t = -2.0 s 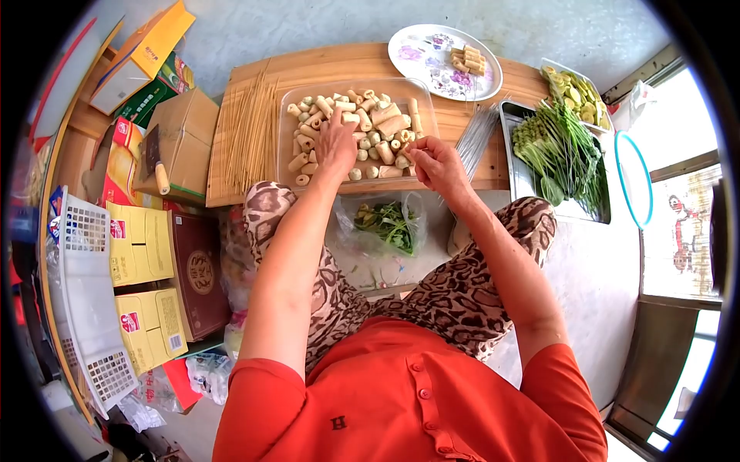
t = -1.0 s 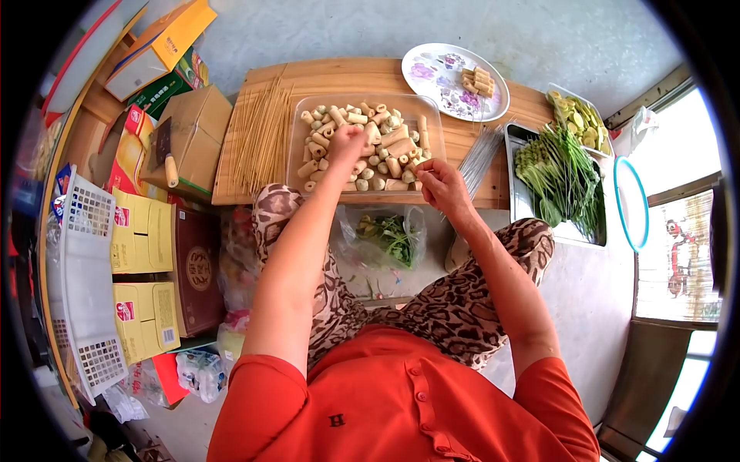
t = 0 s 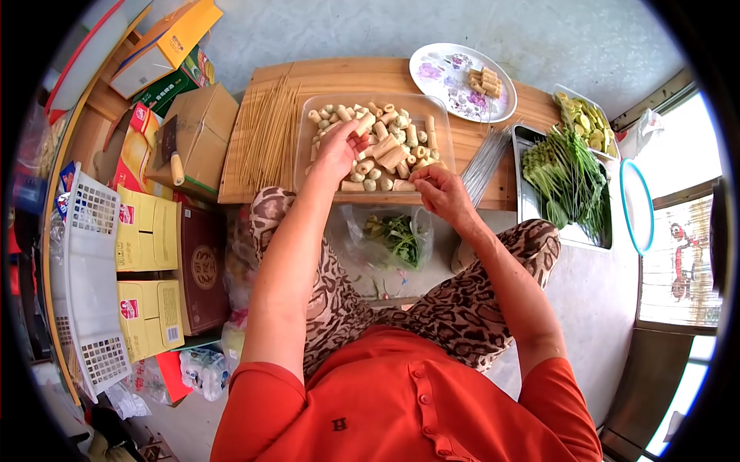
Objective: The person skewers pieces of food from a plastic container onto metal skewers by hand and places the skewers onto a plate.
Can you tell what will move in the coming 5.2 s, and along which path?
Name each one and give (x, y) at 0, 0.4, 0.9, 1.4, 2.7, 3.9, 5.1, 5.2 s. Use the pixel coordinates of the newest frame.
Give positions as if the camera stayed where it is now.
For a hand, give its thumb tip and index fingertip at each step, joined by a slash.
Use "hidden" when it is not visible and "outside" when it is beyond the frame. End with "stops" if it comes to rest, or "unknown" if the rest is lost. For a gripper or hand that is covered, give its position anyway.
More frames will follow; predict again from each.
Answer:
metal skewer with food rolls: (392, 158) (391, 157) (386, 151) (385, 148) (417, 142) (381, 163) stops
beige food roll: (363, 125) (372, 128) (375, 125) (369, 125) (401, 117) (364, 143) stops
left hand: (355, 120)/(359, 121) (363, 124)/(366, 124) (366, 125)/(369, 123) (361, 122)/(365, 121) (362, 157)/(361, 145) (336, 128)/(339, 121) (343, 126)/(346, 119) (344, 126)/(347, 120)
right hand: (418, 182)/(415, 184) (416, 181)/(414, 183) (413, 178)/(412, 181) (414, 178)/(412, 182) (434, 171)/(431, 175) (411, 188)/(408, 191) unknown

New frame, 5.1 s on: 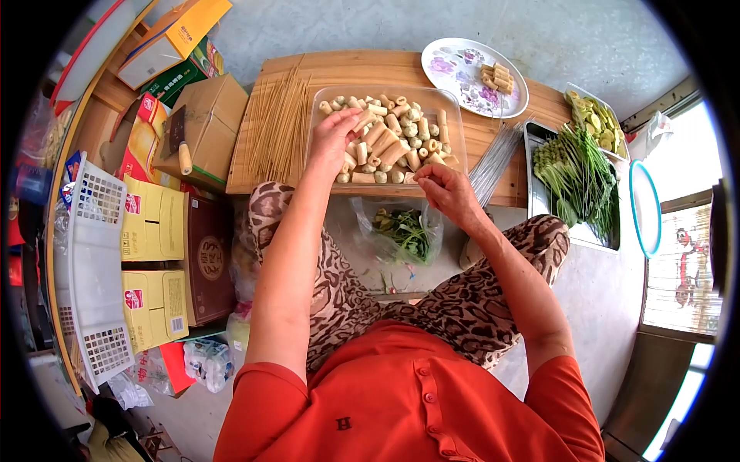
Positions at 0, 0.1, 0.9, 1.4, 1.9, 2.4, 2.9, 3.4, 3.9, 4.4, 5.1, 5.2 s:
metal skewer with food rolls: (394, 153) (394, 153) (391, 149) (377, 142) (411, 116) (492, 80) (481, 79) (471, 83) stops
thin metal skewer: hidden hidden hidden hidden hidden hidden hidden hidden hidden (505, 163) (467, 103) (470, 108)
beige food roll: (376, 133) (376, 133) (372, 128) (355, 123) (392, 95) (484, 65) (477, 66) hidden hidden hidden hidden hidden
beige food roll: (362, 120) (362, 120) (363, 121) (347, 114) (384, 88) (482, 60) (476, 62) hidden hidden hidden hidden hidden
left hand: (355, 116)/(358, 109) (356, 116)/(360, 110) (361, 120)/(356, 111) (343, 114)/(337, 105) (337, 109)/(339, 107) (348, 110)/(351, 106) (366, 108)/(366, 104) (373, 117)/(376, 112) (387, 120)/(389, 118) (385, 123)/(388, 122) (370, 130)/(375, 127) (370, 135)/(374, 132)

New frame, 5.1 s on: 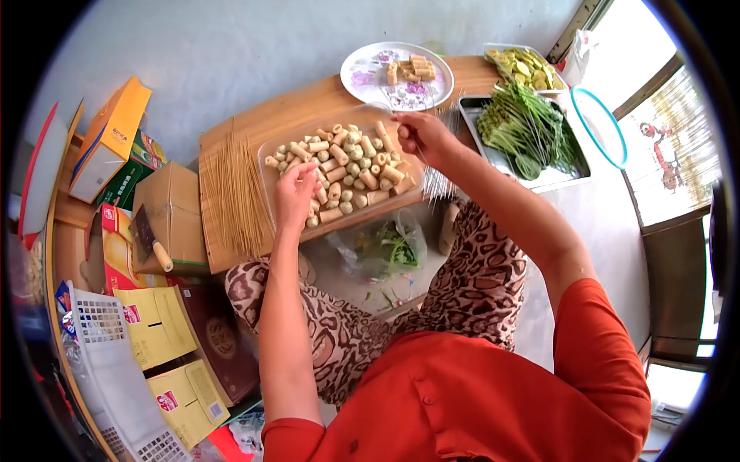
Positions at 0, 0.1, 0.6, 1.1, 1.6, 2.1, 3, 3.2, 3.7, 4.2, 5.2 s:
thin metal skewer: (391, 112) (396, 115) (411, 112) (413, 119) (350, 174) (341, 176) (339, 177) (339, 175) (352, 157) (358, 161) hidden
beige food roll: hidden hidden hidden (382, 160) (300, 150) (303, 153) (309, 156) (317, 157) (348, 152) (354, 158) hidden
left hand: (313, 173)/(316, 167) (315, 177)/(317, 172) (366, 177)/(368, 168) (380, 169)/(378, 157) (292, 152)/(299, 151) (293, 152)/(301, 152) (300, 154)/(304, 152) (307, 154)/(312, 153) (321, 166)/(320, 164) (318, 190)/(315, 182) (301, 158)/(305, 156)
right hand: (400, 115)/(394, 119) (409, 116)/(402, 119) (417, 117)/(413, 120) (420, 126)/(414, 131) (376, 177)/(372, 185) (369, 179)/(364, 186) (366, 184)/(361, 188) (365, 182)/(361, 188) (366, 167)/(362, 173) (372, 169)/(370, 178) unknown

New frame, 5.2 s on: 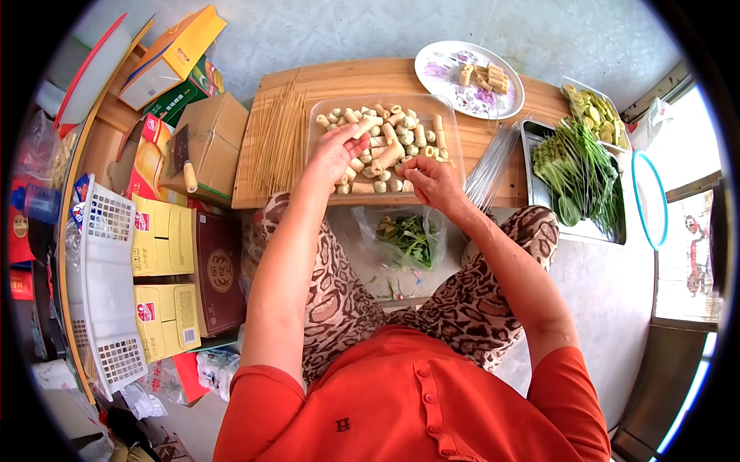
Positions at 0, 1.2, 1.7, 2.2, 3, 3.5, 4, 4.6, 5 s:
thin metal skewer: hidden (388, 154) (381, 154) (385, 147) (402, 140) (405, 145) (396, 157) (390, 159) (390, 160)
beige food roll: hidden (387, 152) (378, 151) (380, 141) (400, 138) (404, 143) (396, 156) (390, 159) (390, 159)
beige food roll: (363, 127) (378, 135) (374, 140) (372, 131) (393, 128) (395, 132) (385, 148) stops
beige food roll: hidden hidden hidden hidden hidden (380, 152) (358, 128) stops
left hand: (354, 126)/(358, 124) (370, 135)/(369, 128) (366, 127)/(364, 123) (368, 126)/(366, 123) (375, 141)/(376, 143) (373, 160)/(371, 154) (349, 129)/(351, 124) stops

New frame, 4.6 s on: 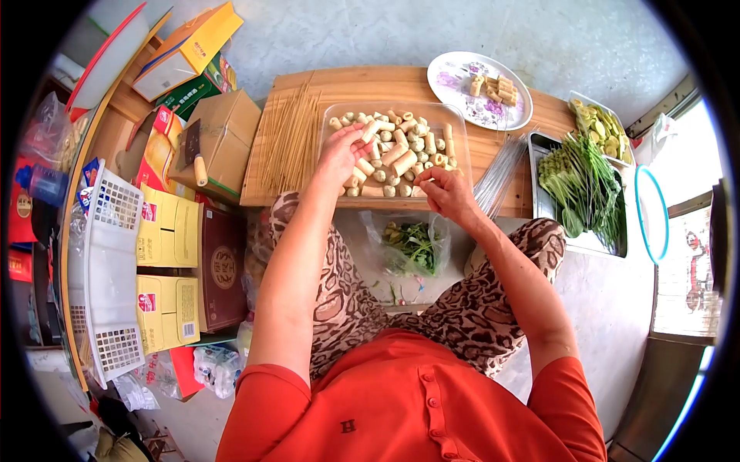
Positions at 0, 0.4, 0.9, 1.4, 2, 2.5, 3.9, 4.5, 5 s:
thin metal skewer: (404, 163) (403, 164) (403, 165) (404, 163) (401, 159) (385, 149) (408, 148) (387, 156) (388, 156)
beige food roll: (404, 163) (403, 163) (403, 163) (404, 162) (401, 158) (381, 147) (403, 145) (385, 155) (386, 155)
beige food roll: (394, 154) (394, 154) (394, 155) (394, 154) (390, 150) (375, 140) (393, 136) (375, 147) (376, 147)
beige food roll: (369, 132) (367, 132) (370, 133) (376, 136) (381, 142) (367, 134) (382, 129) (365, 140) (366, 141)
beige food roll: hidden hidden hidden hidden hidden hidden (361, 140) (349, 126) (350, 126)
left hand: (360, 130)/(363, 126) (359, 131)/(361, 126) (362, 131)/(364, 127) (370, 135)/(373, 129) (378, 137)/(374, 126) (362, 120)/(366, 122) (365, 147)/(359, 143) (342, 124)/(345, 128) (344, 125)/(346, 126)

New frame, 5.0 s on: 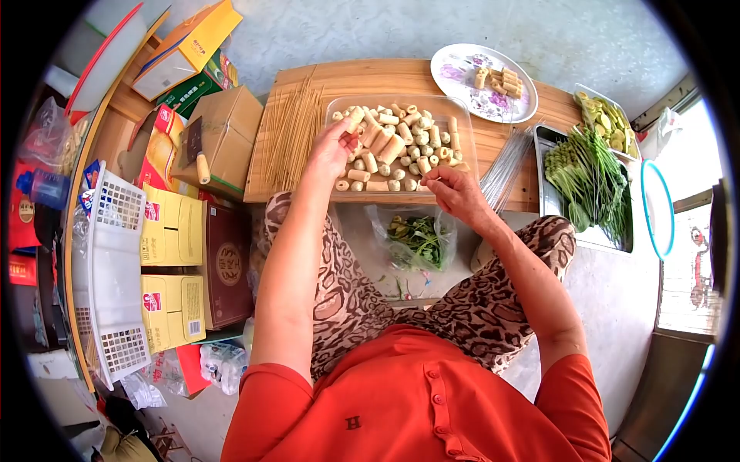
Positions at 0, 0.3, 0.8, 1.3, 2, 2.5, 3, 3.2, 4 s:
thin metal skewer: (393, 150) (393, 150) (392, 150) (395, 150) (386, 141) (404, 126) (493, 82) (503, 85) (482, 84)
beige food roll: (391, 149) (391, 149) (390, 149) (394, 149) (383, 139) (400, 123) (491, 77) (500, 83) (481, 79)
beige food roll: (380, 141) (380, 141) (381, 140) (383, 140) (371, 133) (390, 115) (489, 71) hidden hidden
beige food roll: (370, 135) (370, 135) (370, 133) (374, 133) (361, 126) (382, 107) (486, 65) hidden hidden
beige food roll: (354, 120) (356, 119) (362, 123) (367, 124) (354, 117) (376, 99) (485, 62) hidden hidden
left hand: (347, 119)/(349, 120) (348, 119)/(350, 119) (360, 121)/(362, 120) (364, 120)/(367, 120) (348, 117)/(352, 115) (342, 118)/(345, 114) (352, 116)/(357, 112) (364, 117)/(369, 114) (381, 122)/(386, 120)
right hand: (429, 184)/(426, 188) (430, 184)/(426, 188) (427, 183)/(424, 187) (426, 181)/(422, 186) (428, 179)/(426, 180) (439, 162)/(435, 165) (503, 103)/(498, 105) (505, 95)/(502, 98) (476, 111)/(479, 112)

